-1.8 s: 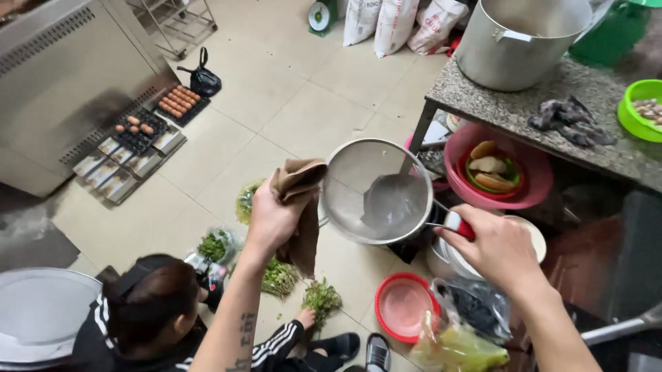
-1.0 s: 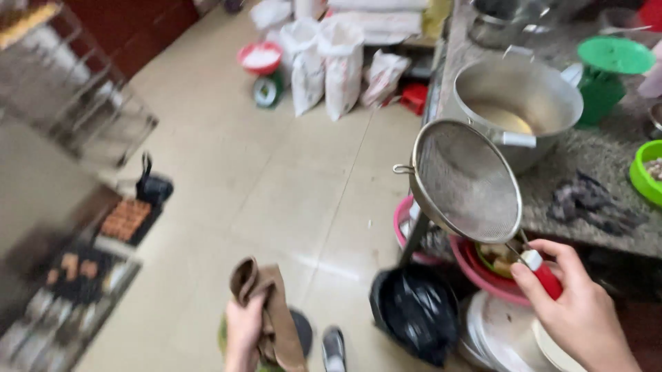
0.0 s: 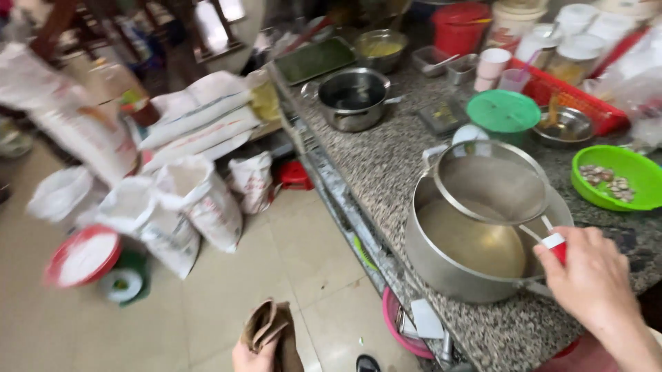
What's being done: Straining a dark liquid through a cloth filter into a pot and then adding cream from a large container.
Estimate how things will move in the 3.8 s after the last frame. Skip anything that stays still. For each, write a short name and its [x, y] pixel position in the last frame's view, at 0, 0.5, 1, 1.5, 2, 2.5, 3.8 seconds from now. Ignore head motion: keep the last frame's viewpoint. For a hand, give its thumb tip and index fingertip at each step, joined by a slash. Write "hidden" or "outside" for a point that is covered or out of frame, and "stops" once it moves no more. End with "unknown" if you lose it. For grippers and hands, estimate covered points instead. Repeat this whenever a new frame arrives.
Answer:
metal mesh strainer with red handle: [494, 186] [475, 205] [494, 207] [472, 208] [471, 208] [469, 205] [487, 202]
brown filter cloth: [273, 333] [302, 232] [313, 213] [317, 211] [321, 213] [331, 208] [335, 212]
left hand: [284, 313]/[273, 297] [311, 225]/[307, 219] [323, 206]/[325, 201] [327, 204]/[329, 200] [334, 203]/[338, 200] [345, 198]/[350, 191] [347, 203]/[352, 196]
right hand: [539, 250]/[556, 232] [514, 253]/[526, 242] [501, 263]/[526, 266] [499, 256]/[511, 249] [504, 255]/[519, 241] [502, 247]/[511, 236] [484, 247]/[514, 242]

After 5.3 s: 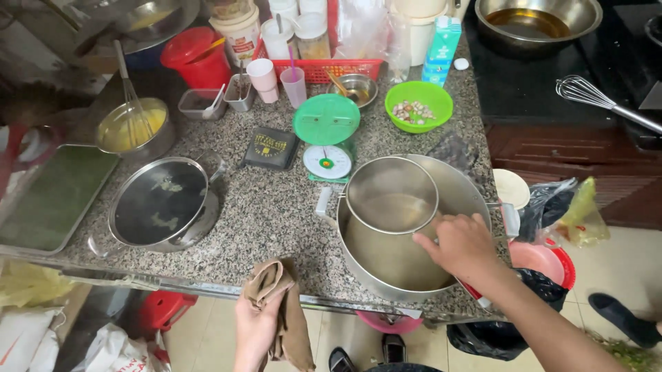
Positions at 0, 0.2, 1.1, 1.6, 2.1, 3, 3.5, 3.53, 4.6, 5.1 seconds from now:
metal mesh strainer with red handle: [394, 196] [393, 196] [398, 205] [398, 205] [398, 205] [398, 205] [440, 253] stops
brown filter cloth: [279, 305] [287, 304] [347, 353] outside [401, 355] [414, 205] [409, 207] [410, 207] [413, 202] [407, 193]
left hand: [284, 286]/[277, 272] [292, 288]/[282, 273] [315, 371]/[273, 325] outside outside [357, 181]/[346, 171] [397, 214]/[394, 200] [397, 214]/[394, 201] [397, 196]/[399, 195] [330, 243]/[341, 234]
right hand: [415, 235]/[443, 241] [419, 231]/[449, 236] [364, 311]/[348, 315] outside [494, 314]/[484, 295] [455, 151]/[457, 129] [448, 284]/[460, 276] [449, 286]/[462, 277] [451, 286]/[454, 272] [439, 292]/[438, 267]

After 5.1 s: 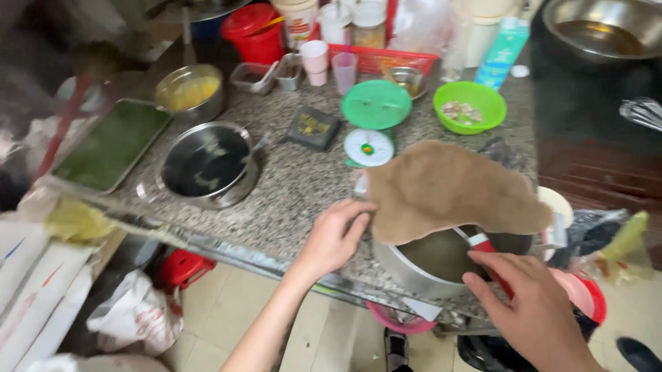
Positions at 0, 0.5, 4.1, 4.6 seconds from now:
left hand: [366, 216]/[377, 210] [160, 309]/[166, 298] [100, 143]/[77, 120] [76, 151]/[43, 126]
right hand: [469, 281]/[470, 258] [289, 285]/[292, 250] unknown

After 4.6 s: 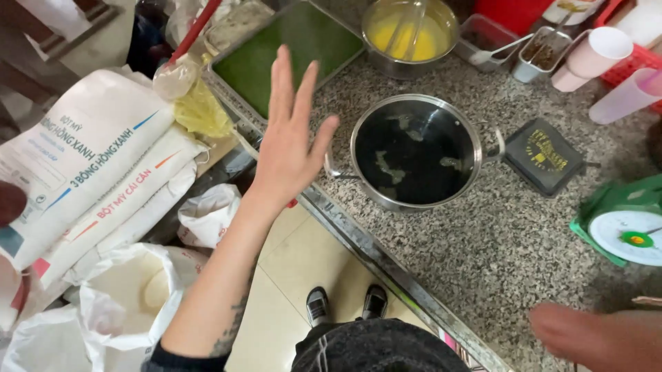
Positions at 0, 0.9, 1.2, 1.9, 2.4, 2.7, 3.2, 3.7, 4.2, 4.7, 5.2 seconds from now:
small two-handled steel pot: [415, 152] [408, 161] [402, 174] [392, 211] [435, 307] outside outside outside outside outside outside
left hand: [335, 116]/[313, 64] [325, 169]/[322, 177] [322, 154]/[318, 161] [330, 148]/[333, 149] [374, 172]/[361, 183] [449, 213]/[433, 226] outside/[651, 225] outside outside outside outside
right hand: outside/[530, 296] [496, 139]/[496, 159] [490, 178]/[486, 191] [468, 278]/[468, 294] outside outside outside outside outside outside outside

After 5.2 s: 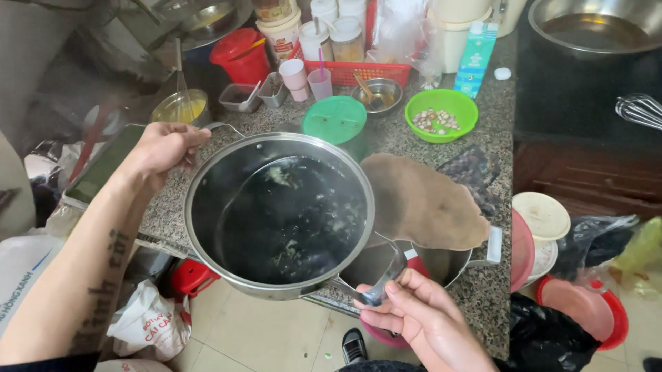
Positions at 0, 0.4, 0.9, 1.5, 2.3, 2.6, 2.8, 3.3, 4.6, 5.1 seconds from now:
small two-handled steel pot: [280, 214] [286, 206] [287, 204] [287, 201] [289, 199] [288, 199] stops
left hand: [210, 133]/[203, 144] [226, 126]/[222, 133] [235, 120]/[228, 128] [239, 112]/[234, 122] [242, 107]/[236, 116] [243, 106]/[238, 115] [242, 106]/[237, 113] stops
right hand: [390, 285]/[389, 291] [389, 280]/[393, 284] [383, 281]/[381, 287] [383, 282]/[379, 285] [383, 283]/[376, 284] [382, 283]/[377, 284] [380, 284]/[378, 286] [380, 284]/[378, 285] [379, 281]/[369, 277] [378, 280]/[366, 278]

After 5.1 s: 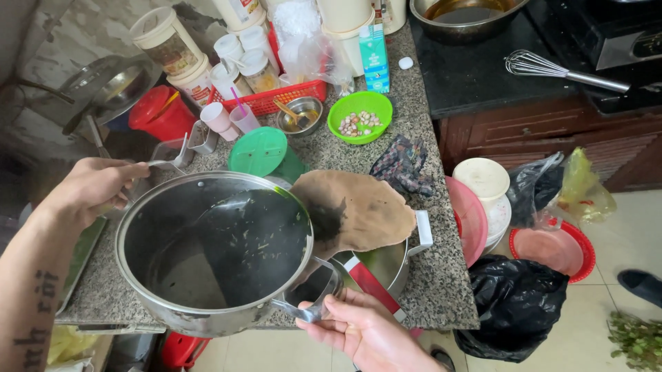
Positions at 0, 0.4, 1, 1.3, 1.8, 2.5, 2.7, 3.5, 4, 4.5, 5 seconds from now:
left hand: [146, 168]/[145, 176] [146, 166]/[147, 175] [145, 167]/[147, 178] [144, 164]/[147, 175] [144, 164]/[145, 178] [142, 163]/[145, 179] [141, 161]/[144, 178] [141, 161]/[142, 179] [137, 161]/[139, 180] [137, 171]/[135, 183] [135, 180]/[133, 195]
right hand: [326, 299]/[315, 301] [326, 299]/[321, 304] [327, 301]/[322, 306] [327, 302]/[326, 306] [327, 302]/[325, 305] [327, 298]/[318, 303] [325, 298]/[313, 304] [322, 302]/[317, 305] [319, 301]/[314, 303] [319, 295]/[321, 305] [333, 275]/[328, 285]

